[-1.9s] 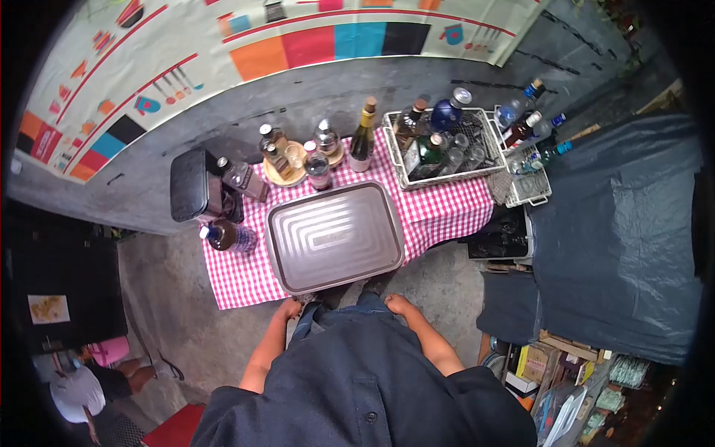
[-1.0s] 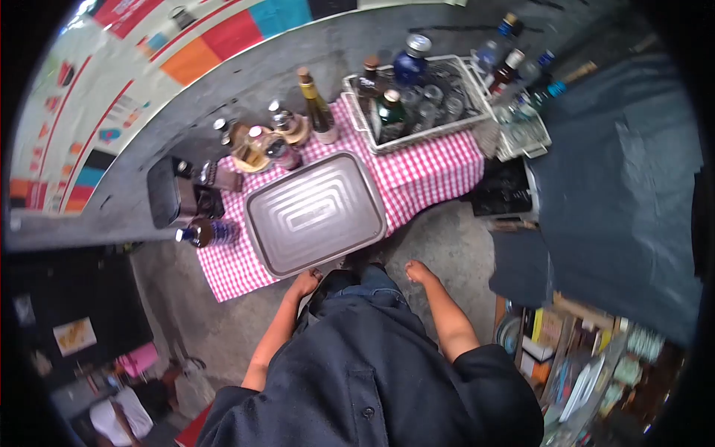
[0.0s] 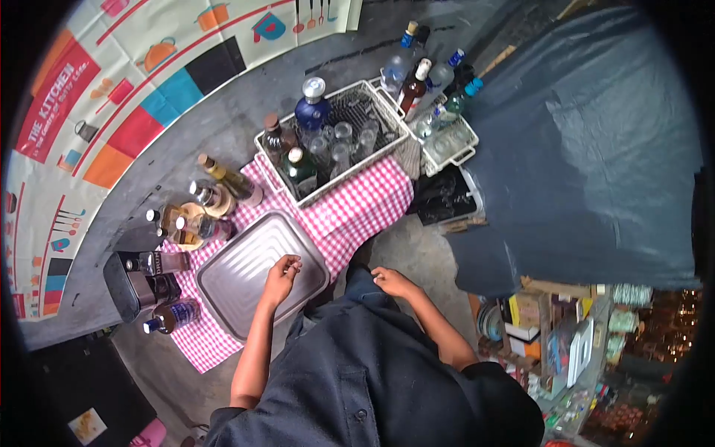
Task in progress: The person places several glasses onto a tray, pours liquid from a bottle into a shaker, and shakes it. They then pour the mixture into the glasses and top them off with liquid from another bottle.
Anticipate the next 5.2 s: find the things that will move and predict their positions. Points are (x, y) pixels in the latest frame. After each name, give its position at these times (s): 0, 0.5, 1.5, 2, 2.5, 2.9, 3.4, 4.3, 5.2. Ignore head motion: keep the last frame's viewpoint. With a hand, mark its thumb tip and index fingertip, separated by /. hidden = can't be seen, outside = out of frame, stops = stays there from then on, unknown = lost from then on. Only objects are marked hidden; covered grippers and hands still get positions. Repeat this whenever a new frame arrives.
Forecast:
clear glass mug with handle: (365, 142) (365, 142) (366, 142) (381, 137) (398, 180) (366, 219) (304, 268) (311, 321) (214, 303)
left hand: (297, 264)/(299, 260) (349, 198)/(345, 185) (352, 210)/(345, 195) (354, 210)/(340, 186) (384, 215)/(359, 189) (375, 236)/(348, 208) (309, 283)/(288, 250) (319, 340)/(301, 307) (218, 316)/(203, 294)
right hand: (374, 280)/(372, 273) (402, 172)/(399, 160) (364, 149)/(360, 126) (380, 146)/(382, 125) (419, 173)/(405, 171) (388, 200)/(369, 209) (329, 263)/(311, 272) (324, 340)/(317, 306) (261, 319)/(270, 291)

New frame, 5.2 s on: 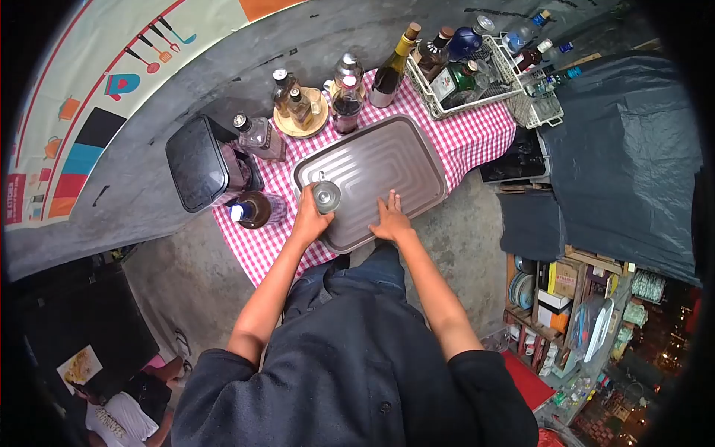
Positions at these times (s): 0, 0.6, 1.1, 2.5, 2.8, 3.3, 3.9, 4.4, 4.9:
clear glass mug with handle: (325, 197) (317, 178) (318, 174) (320, 176) (313, 173) stops
left hand: (331, 211)/(317, 183) (325, 192)/(305, 165) (326, 186)/(305, 163) (328, 188)/(310, 167) (321, 185)/(303, 163) (318, 195)/(301, 180) (388, 247)/(385, 246) (406, 229)/(404, 227) (421, 192)/(420, 193)

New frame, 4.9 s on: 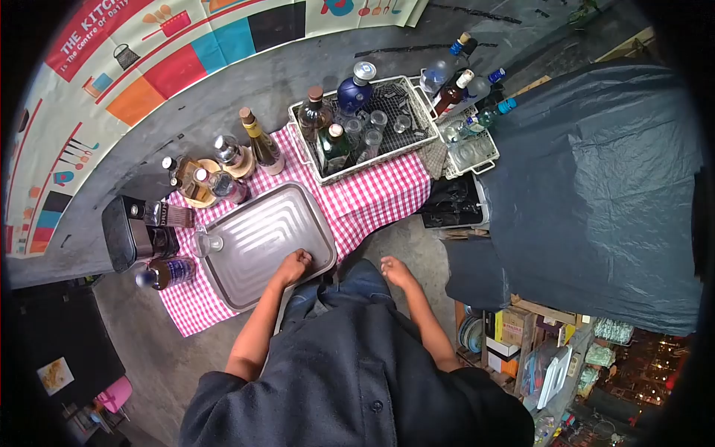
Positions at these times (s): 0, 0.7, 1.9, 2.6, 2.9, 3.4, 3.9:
clear glass mug with handle: (371, 143) (371, 143) (389, 141) (400, 183) (375, 204) (294, 247) (268, 285)
left hand: (307, 260)/(309, 260) (321, 234)/(321, 235) (359, 229)/(345, 224) (412, 212)/(370, 181) (391, 225)/(361, 188) (299, 271)/(271, 237) (275, 305)/(244, 277)
right hand: (384, 269)/(381, 263) (393, 154)/(392, 131) (395, 148)/(398, 127) (415, 161)/(398, 167) (385, 178)/(367, 186) (309, 226)/(299, 244) (288, 293)/(276, 268)

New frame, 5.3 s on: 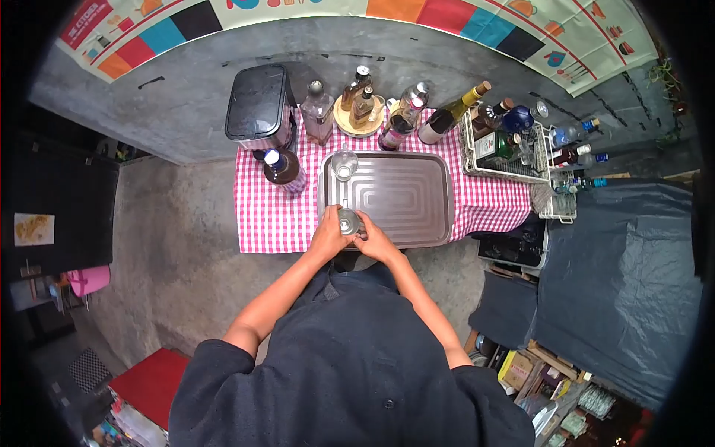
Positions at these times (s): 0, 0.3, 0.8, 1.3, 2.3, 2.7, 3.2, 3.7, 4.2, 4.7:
left hand: (355, 235)/(340, 206) (358, 235)/(341, 205) (354, 239)/(341, 208) (321, 236)/(310, 228) (421, 256)/(415, 255) (462, 251)/(456, 249) (483, 232)/(477, 233) (520, 214)/(517, 215) (555, 217)/(552, 216) (559, 216)/(555, 216)
right hand: (353, 238)/(356, 210) (356, 237)/(358, 208) (356, 239)/(360, 211) (402, 251)/(404, 238) (447, 292)/(445, 289) (456, 301)/(453, 301) (479, 291)/(478, 293) (516, 261)/(518, 256) (577, 225)/(585, 209) (570, 219)/(575, 197)

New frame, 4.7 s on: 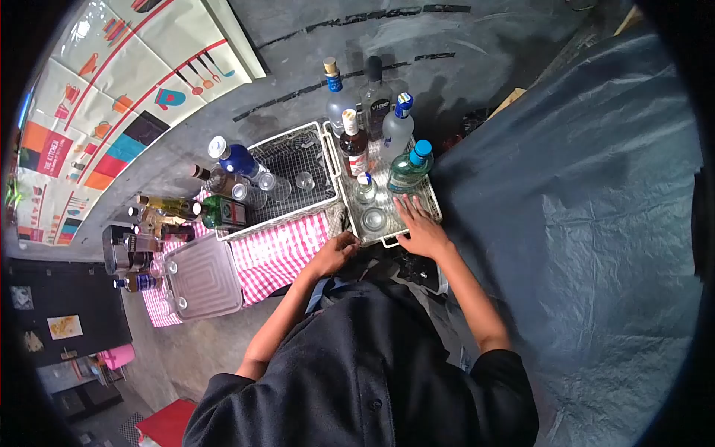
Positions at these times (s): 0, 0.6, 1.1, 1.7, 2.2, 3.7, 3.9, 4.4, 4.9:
wide clear glass tumbler: hidden hidden hidden (418, 208) (412, 205) (231, 299) (225, 311) (213, 295) (205, 289)
left hand: (356, 246)/(357, 246) (368, 238)/(372, 237) (368, 233)/(370, 232) (377, 240)/(378, 225) (372, 244)/(372, 225) (219, 322)/(211, 279) (214, 334)/(207, 293) (213, 317)/(200, 281) (202, 311)/(191, 275)
right hand: (399, 237)/(398, 198) (402, 222)/(387, 190) (404, 229)/(389, 199) (411, 222)/(398, 213) (424, 219)/(417, 210) (242, 303)/(237, 290) (235, 316)/(234, 299) (216, 314)/(212, 274) (208, 312)/(199, 266)

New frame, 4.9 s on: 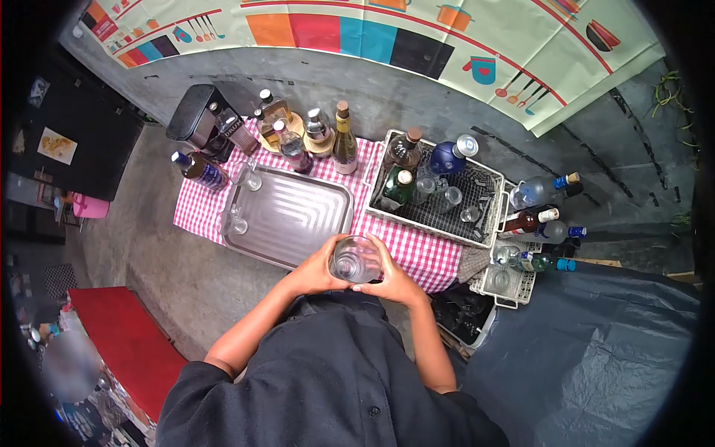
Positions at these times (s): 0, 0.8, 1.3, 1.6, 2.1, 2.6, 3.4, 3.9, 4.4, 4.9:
wide clear glass tumbler: (355, 260) (292, 210) (293, 205) (292, 202) (293, 193) stops
left hand: (353, 288)/(348, 236) (238, 217)/(240, 194) (226, 231)/(229, 207) (229, 225)/(229, 202) (244, 192)/(242, 160) (249, 196)/(243, 165) (238, 238)/(238, 210) (239, 240)/(237, 211) (231, 221)/(232, 216) (234, 262)/(236, 264)
right hand: (355, 291)/(369, 234) (279, 225)/(303, 193) (278, 219)/(305, 193) (278, 216)/(306, 190) (279, 206)/(306, 181) unknown

